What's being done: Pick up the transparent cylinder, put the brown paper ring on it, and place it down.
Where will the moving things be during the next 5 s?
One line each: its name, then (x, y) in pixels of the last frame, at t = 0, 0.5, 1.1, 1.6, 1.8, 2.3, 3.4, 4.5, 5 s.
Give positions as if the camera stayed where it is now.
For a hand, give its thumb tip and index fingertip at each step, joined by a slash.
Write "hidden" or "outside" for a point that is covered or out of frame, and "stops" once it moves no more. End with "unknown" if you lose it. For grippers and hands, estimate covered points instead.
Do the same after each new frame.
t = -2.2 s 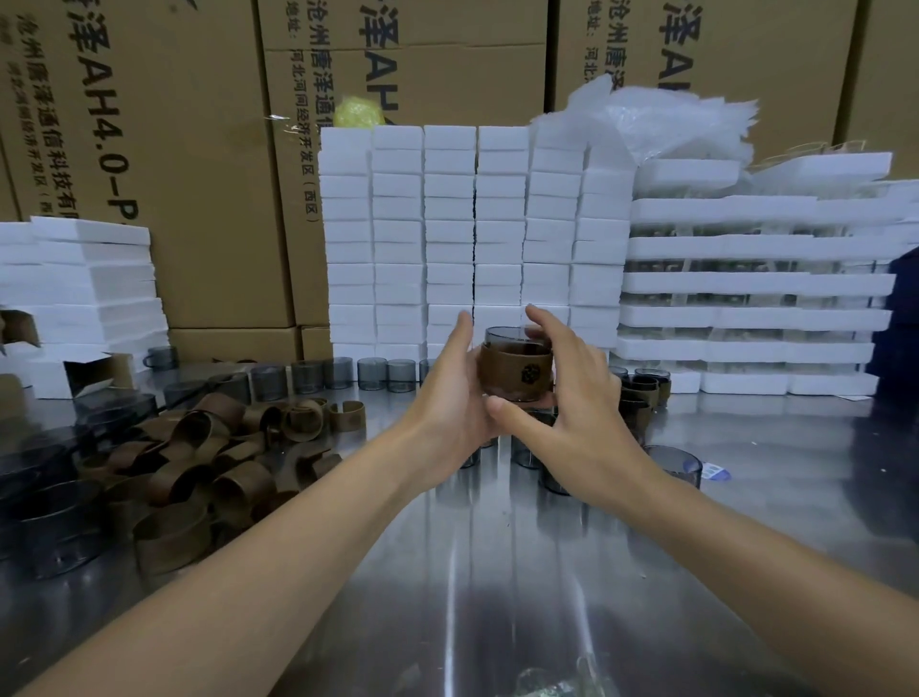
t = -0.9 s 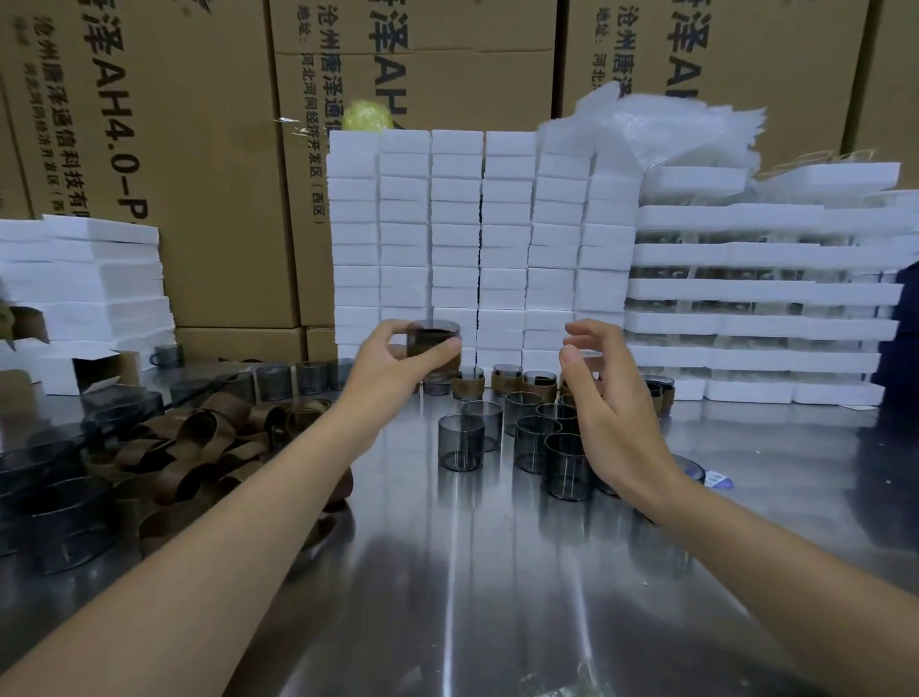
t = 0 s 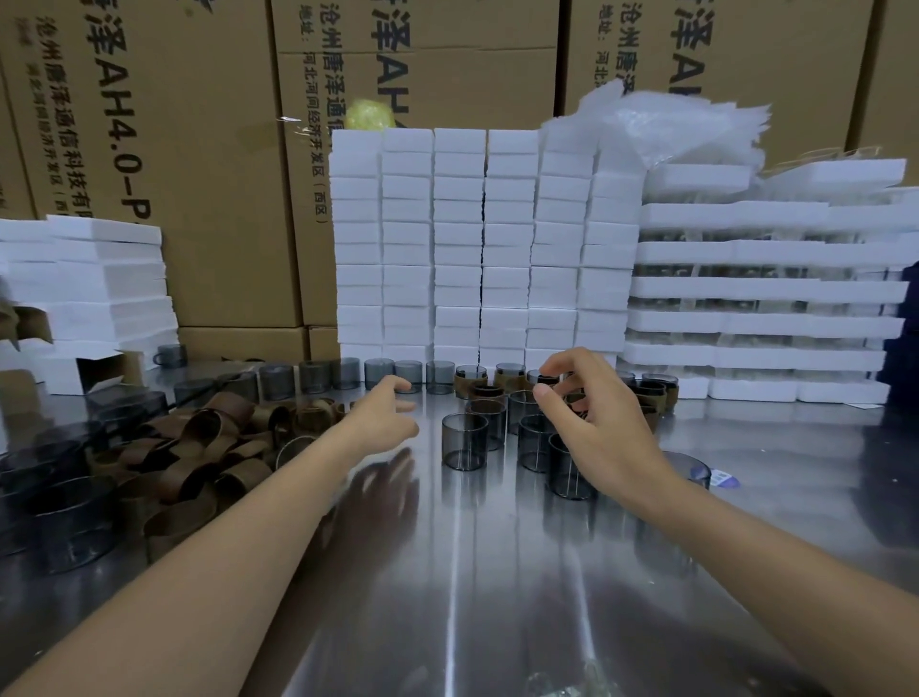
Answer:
smoky transparent cylinder: (464, 441) (464, 441) (481, 395) (480, 347) (472, 321) (478, 311) (480, 315) (479, 324) (520, 359)
left hand: (412, 428)/(407, 386) (469, 387)/(460, 396) (501, 428)/(486, 374) (500, 384)/(482, 327) (494, 359)/(465, 301) (503, 352)/(466, 296) (451, 288)/(520, 342) (461, 295)/(520, 337) (495, 301)/(561, 338)
right hand: (539, 386)/(539, 378) (545, 400)/(540, 402) (522, 426)/(521, 389) (518, 427)/(515, 376) (516, 426)/(517, 362) (511, 425)/(531, 323) (502, 423)/(520, 324) (508, 412)/(516, 326) (515, 417)/(500, 315)

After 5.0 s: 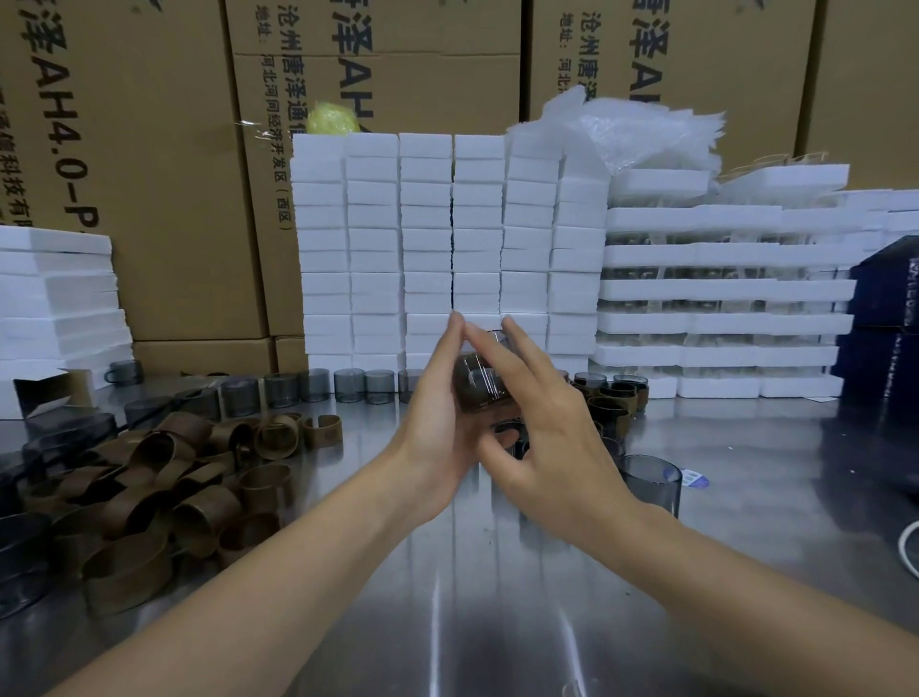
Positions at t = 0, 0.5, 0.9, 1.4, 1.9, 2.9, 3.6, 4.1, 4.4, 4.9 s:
smoky transparent cylinder: (484, 374) (498, 375) (504, 361) (503, 375) (524, 375) (472, 428) (497, 398) (511, 391) (518, 387) (525, 391)
brown paper ring: hidden hidden hidden hidden hidden hidden (401, 431) (468, 420) (485, 405) (487, 396)
left hand: (461, 310)/(530, 346) (508, 346)/(506, 355) (543, 370)/(509, 332) (532, 384)/(518, 333) (522, 355)/(542, 388) (359, 441)/(349, 413) (417, 449)/(409, 411) (491, 438)/(480, 397) (483, 393)/(480, 387) (486, 358)/(507, 397)
right hand: (486, 429)/(467, 325) (460, 407)/(475, 343) (482, 399)/(503, 322) (473, 406)/(489, 362) (544, 316)/(472, 385) (471, 402)/(478, 402) (481, 390)/(486, 381) (504, 400)/(513, 347) (476, 434)/(513, 353) (469, 422)/(515, 370)

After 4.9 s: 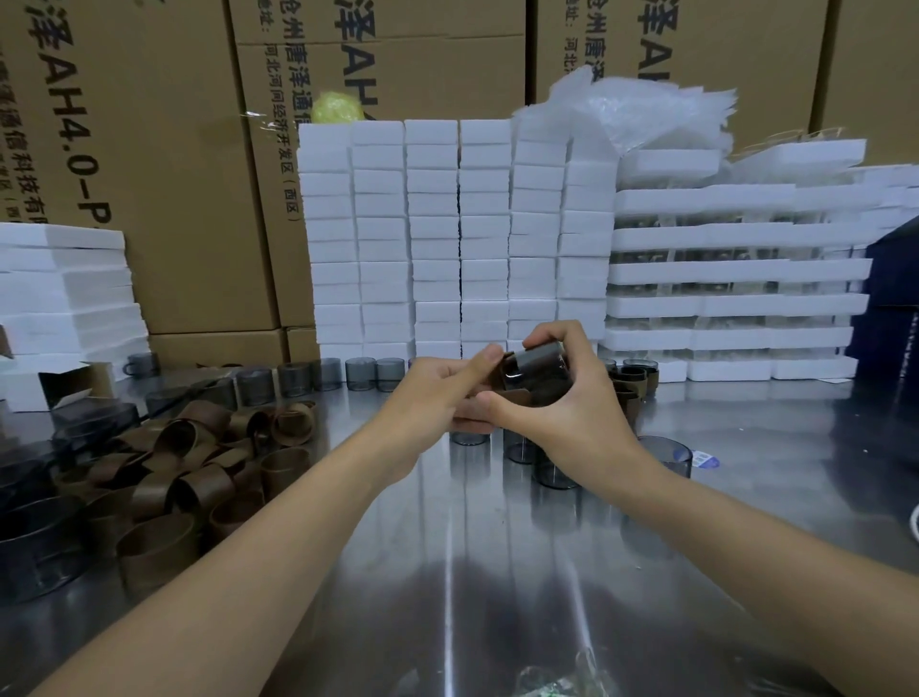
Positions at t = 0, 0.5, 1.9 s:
smoky transparent cylinder: (536, 374) (508, 400) (509, 351)
brown paper ring: (498, 379) (508, 419) (498, 366)
left hand: (496, 342)/(517, 381) (507, 352)/(533, 371) (482, 331)/(501, 310)
right hand: (481, 404)/(525, 353) (482, 418)/(492, 328) (517, 355)/(537, 316)

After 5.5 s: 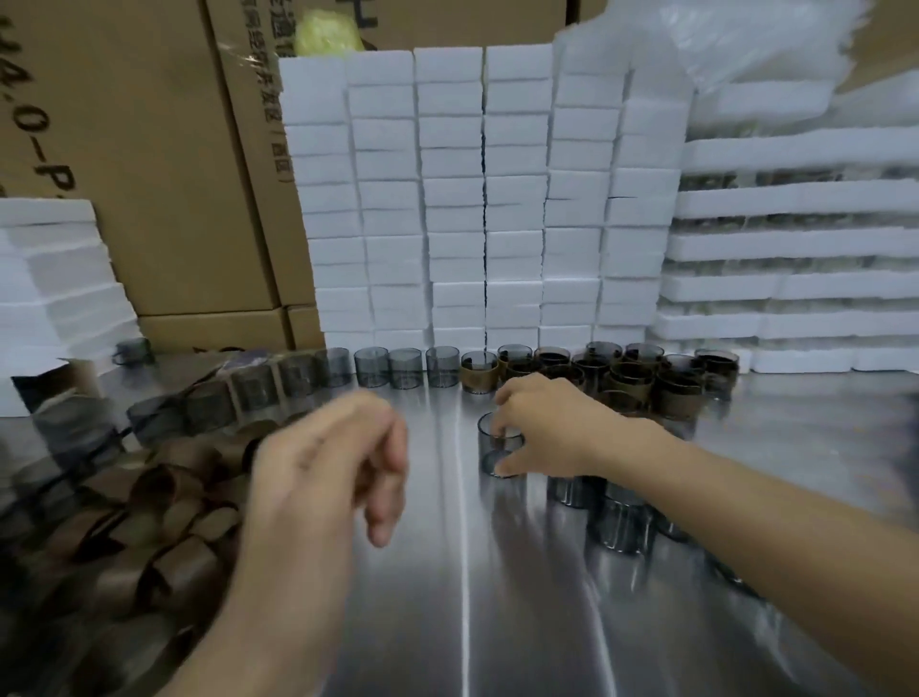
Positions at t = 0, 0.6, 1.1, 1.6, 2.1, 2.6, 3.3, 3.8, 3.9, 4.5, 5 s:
smoky transparent cylinder: (501, 446) (480, 361) (449, 374) (443, 366) (459, 327) (449, 350) (453, 357) (586, 433) (587, 435) (538, 436) (521, 472)
left hand: (391, 400)/(397, 461) (439, 383)/(540, 386) (416, 352)/(511, 362) (408, 346)/(499, 382) (495, 337)/(495, 313) (502, 364)/(425, 284) (497, 371)/(434, 289) (571, 452)/(561, 357) (576, 450)/(565, 360) (590, 434)/(551, 387) (489, 352)/(551, 374)
right hand: (495, 462)/(501, 441) (501, 401)/(487, 384) (494, 440)/(463, 426) (489, 464)/(457, 463) (482, 436)/(514, 309) (489, 466)/(508, 341) (491, 467)/(500, 355) (529, 427)/(559, 377) (585, 376)/(561, 382) (545, 419)/(481, 413) (503, 406)/(464, 477)

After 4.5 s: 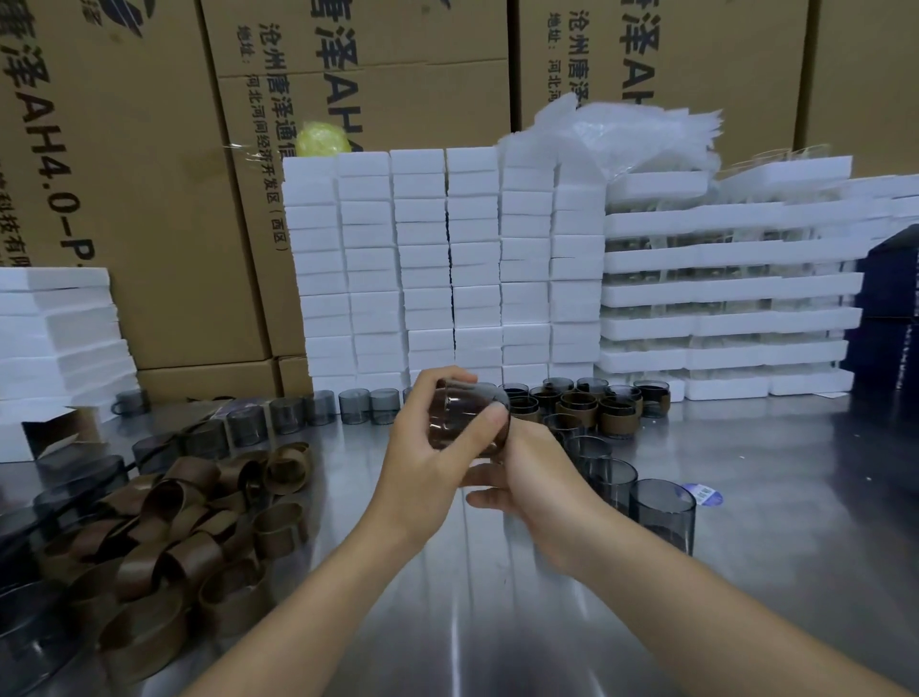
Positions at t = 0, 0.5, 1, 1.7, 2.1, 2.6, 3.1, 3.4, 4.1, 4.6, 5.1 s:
smoky transparent cylinder: (468, 418) (451, 436) (489, 416) (461, 421) (505, 411) (486, 418) (507, 411) (507, 402) (471, 455) (460, 465) (457, 477)
brown paper ring: hidden hidden hidden hidden hidden hidden (397, 493) (410, 493) (447, 509) stops
left hand: (502, 414)/(480, 387) (429, 357)/(481, 378) (467, 372)/(505, 401) (415, 384)/(494, 401) (498, 408)/(495, 356) (399, 504)/(385, 482) (420, 506)/(425, 477) (435, 516)/(417, 465) (456, 534)/(456, 499) (478, 526)/(454, 473) (467, 529)/(461, 493)
right hand: (481, 415)/(433, 412) (438, 391)/(418, 454) (508, 380)/(448, 448) (497, 391)/(461, 489) (515, 373)/(456, 404) (472, 396)/(459, 409) (489, 397)/(507, 390) (483, 408)/(512, 375) (460, 481)/(471, 416) (460, 496)/(456, 437) (460, 506)/(450, 449)

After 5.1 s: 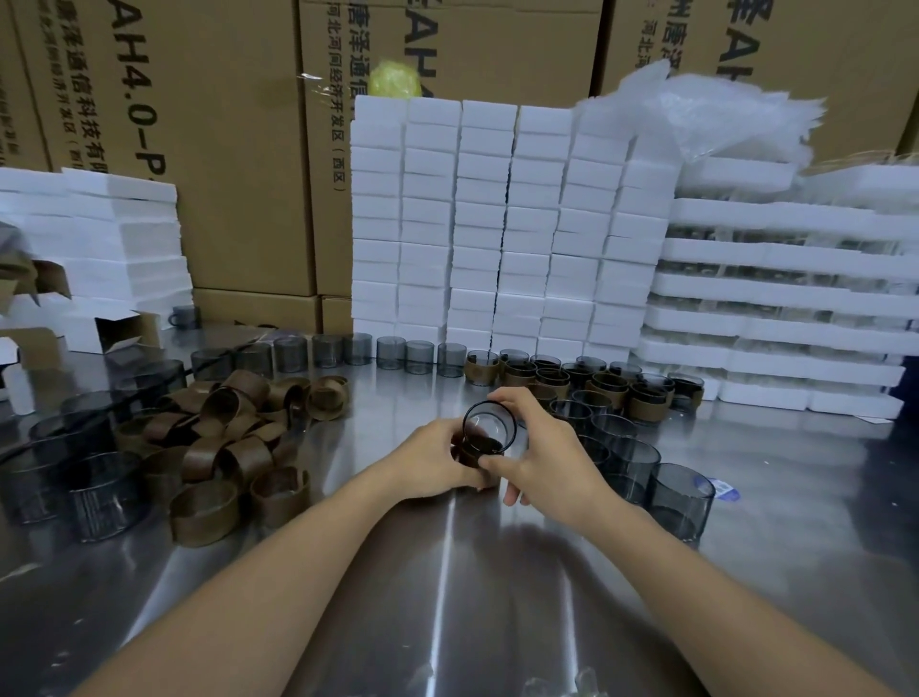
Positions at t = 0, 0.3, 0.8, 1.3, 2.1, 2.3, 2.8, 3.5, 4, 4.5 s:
smoky transparent cylinder: (487, 430) (486, 433) (484, 440) (484, 441) (489, 408) (496, 414) (526, 397) (520, 409) (499, 408) (501, 373)
brown paper ring: (472, 454) (473, 457) (466, 457) (475, 458) (476, 424) (482, 429) (504, 410) (524, 427) (500, 421) (504, 379)
left hand: (488, 479)/(485, 446) (492, 483)/(487, 460) (477, 480)/(481, 456) (476, 479)/(487, 453) (492, 453)/(491, 425) (499, 451)/(497, 430) (501, 388)/(511, 395) (505, 372)/(523, 398) (500, 366)/(519, 387) (481, 358)/(523, 366)
right hand: (485, 457)/(485, 403) (478, 453)/(472, 390) (457, 453)/(458, 411) (467, 461)/(457, 418) (485, 465)/(477, 373) (475, 465)/(485, 377) (482, 422)/(526, 367) (487, 426)/(503, 363) (475, 415)/(502, 341) (509, 407)/(511, 365)

